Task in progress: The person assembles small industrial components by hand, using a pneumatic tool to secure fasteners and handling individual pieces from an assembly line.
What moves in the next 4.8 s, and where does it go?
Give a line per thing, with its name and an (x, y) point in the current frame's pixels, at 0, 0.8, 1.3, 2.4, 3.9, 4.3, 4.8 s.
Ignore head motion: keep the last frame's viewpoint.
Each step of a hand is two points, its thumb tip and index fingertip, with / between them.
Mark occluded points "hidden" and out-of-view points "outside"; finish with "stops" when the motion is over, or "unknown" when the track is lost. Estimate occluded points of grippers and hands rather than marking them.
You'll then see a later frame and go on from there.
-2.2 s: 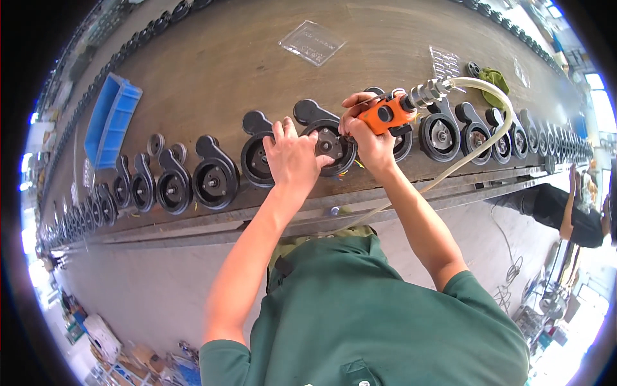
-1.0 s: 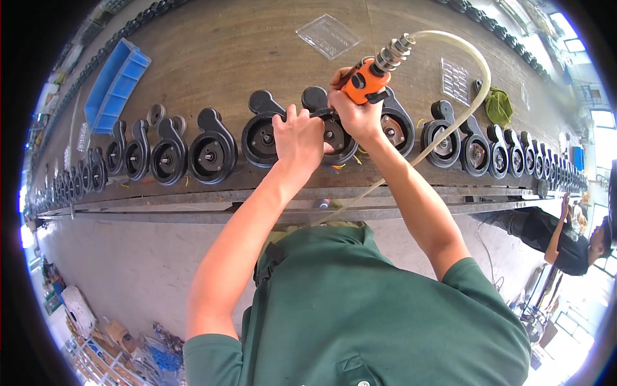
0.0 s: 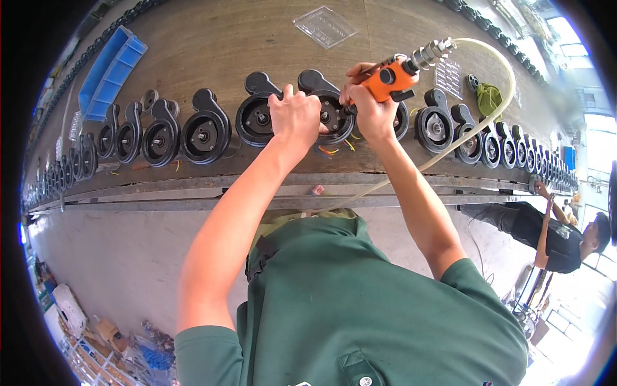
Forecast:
orange pneumatic screwdriver: (390, 79) (380, 88) (377, 91) (377, 103) (383, 64) (373, 61) (364, 79)
left hand: (320, 128)/(311, 110) (323, 128)/(311, 113) (324, 128)/(311, 114) (322, 125)/(321, 130) (323, 131)/(322, 133) (322, 133)/(320, 132) (322, 136)/(319, 147)
right hand: (347, 86)/(351, 74) (343, 98)/(345, 86) (339, 102)/(342, 92) (339, 112)/(342, 103) (347, 71)/(346, 58) (339, 73)/(339, 59) (329, 79)/(330, 70)

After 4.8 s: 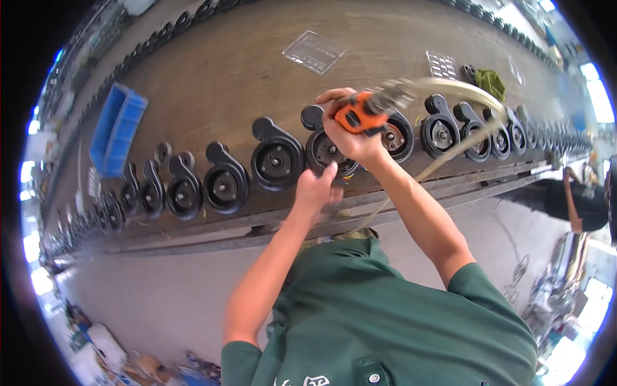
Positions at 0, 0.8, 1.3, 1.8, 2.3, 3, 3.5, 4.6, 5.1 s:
orange pneumatic screwdriver: (361, 113) (434, 170) (440, 168) (463, 187) (456, 205) (439, 184) (437, 182) (357, 132) (372, 139)
left hand: (334, 167)/(334, 177) (308, 166)/(301, 157) (311, 163)/(303, 156) (326, 145)/(324, 147) (337, 183)/(343, 183) (318, 176)/(325, 185) (327, 172)/(328, 185) (340, 177)/(309, 144) (344, 176)/(313, 148)
right hand: (328, 119)/(327, 110) (405, 157)/(407, 142) (415, 159)/(414, 142) (438, 172)/(440, 155) (423, 189)/(428, 168) (402, 176)/(400, 152) (399, 175)/(399, 149) (321, 138)/(320, 125) (337, 141)/(335, 125)

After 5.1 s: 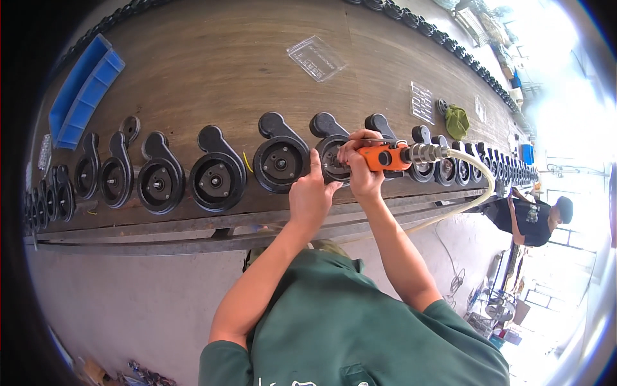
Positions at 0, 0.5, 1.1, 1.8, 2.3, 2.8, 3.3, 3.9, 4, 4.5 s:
orange pneumatic screwdriver: (385, 157) (387, 151) (372, 150) (362, 148) (376, 144) (478, 195) (469, 183) (440, 153) (437, 147) (427, 138)
black round housing with copper plate: (387, 143) (387, 143) (387, 143) (387, 143) (387, 143) (385, 154) (381, 152) stops
left hand: (337, 186)/(310, 153) (338, 185)/(311, 152) (337, 184)/(310, 152) (333, 184)/(308, 150) (333, 182)/(309, 148) (367, 166)/(361, 156) (366, 165)/(360, 145) (368, 170)/(370, 141) (370, 170)/(370, 142) (369, 169)/(359, 154)
right hand: (350, 152)/(352, 137) (352, 147)/(354, 132) (337, 148)/(341, 136) (329, 150)/(331, 144) (344, 142)/(351, 126) (460, 183)/(466, 174) (453, 177)/(456, 166) (419, 147)/(421, 136) (414, 144)/(416, 132) (406, 138)/(406, 126)

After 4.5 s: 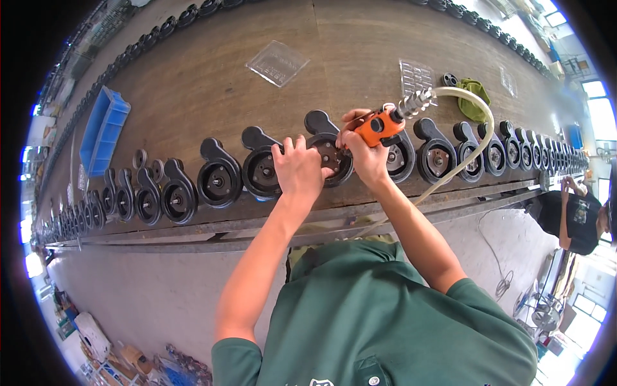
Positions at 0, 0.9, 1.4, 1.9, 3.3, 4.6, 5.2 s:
orange pneumatic screwdriver: (379, 126) (356, 106) (341, 102) (344, 88) (340, 92) (328, 96) (327, 99)
right hand: (346, 132)/(345, 117) (324, 119)/(327, 111) (317, 119)/(317, 114) (320, 108)/(320, 107) (317, 114)/(316, 108) (306, 120)/(305, 111) (309, 122)/(310, 115)

